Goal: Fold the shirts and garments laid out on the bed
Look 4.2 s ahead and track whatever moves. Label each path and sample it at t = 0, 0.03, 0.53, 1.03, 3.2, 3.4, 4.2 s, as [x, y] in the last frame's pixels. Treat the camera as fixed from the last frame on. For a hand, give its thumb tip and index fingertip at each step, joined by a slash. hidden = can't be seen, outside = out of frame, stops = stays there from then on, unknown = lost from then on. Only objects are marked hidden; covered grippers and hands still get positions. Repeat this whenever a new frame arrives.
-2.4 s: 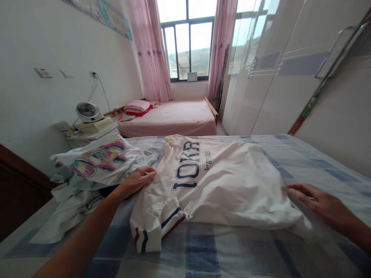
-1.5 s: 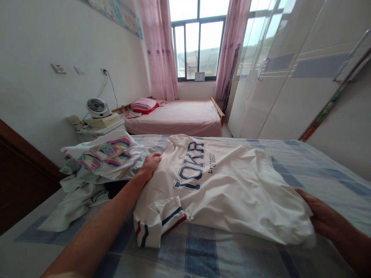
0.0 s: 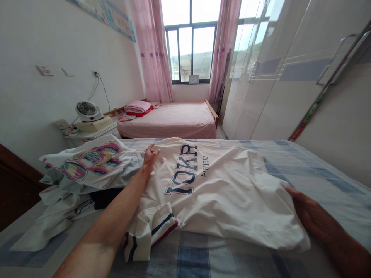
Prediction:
left hand: [162, 150]/[162, 149] [161, 150]/[161, 148] [167, 155]/[166, 153] [157, 154]/[159, 152] stops
right hand: [282, 189]/[272, 185] [282, 189]/[272, 185] [281, 188]/[269, 181] [253, 196]/[250, 176] [258, 170]/[268, 175] [258, 170]/[264, 173] [253, 163]/[251, 162]

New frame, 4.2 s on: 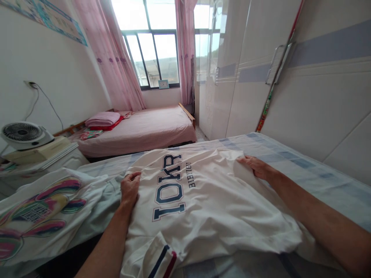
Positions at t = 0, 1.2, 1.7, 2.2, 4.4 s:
white T-shirt with navy lettering: [204, 201] [203, 194] [205, 198] [189, 128] [196, 175]
left hand: [140, 177]/[140, 173] [133, 171]/[131, 173] [137, 166]/[134, 168] [114, 99]/[113, 98] [136, 141]/[136, 141]
right hand: [236, 160]/[234, 160] [244, 164]/[244, 159] [253, 161]/[249, 152] [242, 106]/[242, 101] [234, 127]/[233, 127]

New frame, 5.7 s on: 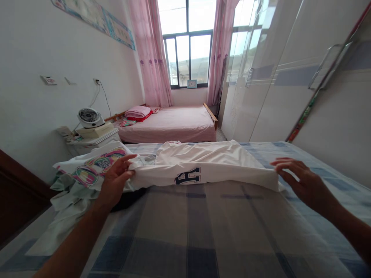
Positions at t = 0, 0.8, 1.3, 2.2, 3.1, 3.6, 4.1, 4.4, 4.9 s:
white T-shirt with navy lettering: [206, 164] [206, 184] [212, 186] [210, 183] [216, 180] [214, 191] [212, 190] [212, 190] [207, 176]
left hand: [135, 172]/[137, 159] [151, 187]/[148, 186] [154, 184]/[152, 188] [158, 204]/[158, 195] [155, 207]/[157, 209] [154, 240]/[155, 249] [168, 205]/[171, 208] [177, 155]/[178, 153] [178, 157]/[176, 152]
right hand: [278, 173]/[275, 173] [271, 188]/[263, 175] [317, 205]/[314, 205] [291, 207]/[293, 210] [321, 208]/[327, 206] unknown

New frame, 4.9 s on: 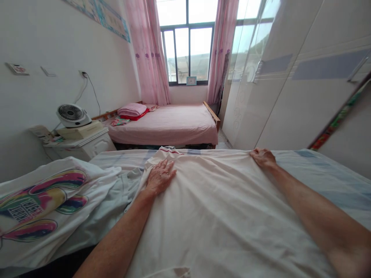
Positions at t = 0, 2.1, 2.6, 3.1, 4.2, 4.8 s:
white T-shirt with navy lettering: [217, 208] [228, 250] [226, 239] hidden [230, 251] [226, 261]
left hand: [174, 171]/[172, 162] [150, 182]/[155, 185] [133, 172]/[136, 165] unknown
right hand: [252, 151]/[254, 152] [297, 220]/[288, 203] unknown

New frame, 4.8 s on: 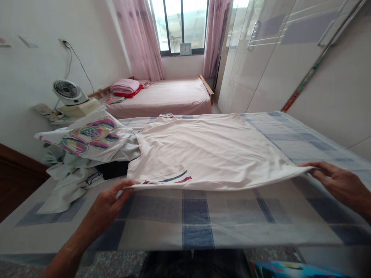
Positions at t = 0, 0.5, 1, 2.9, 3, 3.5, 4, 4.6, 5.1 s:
white T-shirt with navy lettering: [200, 153] [203, 142] [199, 144] [206, 143] [206, 143] [206, 141] [199, 142] [194, 140] [197, 141]
left hand: [134, 188]/[136, 186] [140, 152]/[136, 151] unknown

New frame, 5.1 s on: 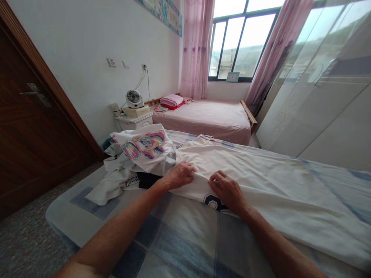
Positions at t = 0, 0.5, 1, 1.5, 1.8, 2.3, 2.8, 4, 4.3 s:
left hand: [191, 177]/[196, 174] [197, 179]/[193, 188] [194, 181]/[194, 183] [188, 171]/[188, 174] [184, 162]/[184, 154] [186, 177]/[174, 182] [179, 176]/[177, 177] [174, 175]/[177, 167] [208, 174]/[214, 176]
right hand: [211, 180]/[210, 183] [225, 195]/[216, 192] [228, 181]/[222, 184] [228, 170]/[222, 170] [225, 173]/[221, 163] [211, 165]/[212, 158] [209, 157]/[209, 157] [250, 165]/[246, 156] [353, 208]/[336, 200]

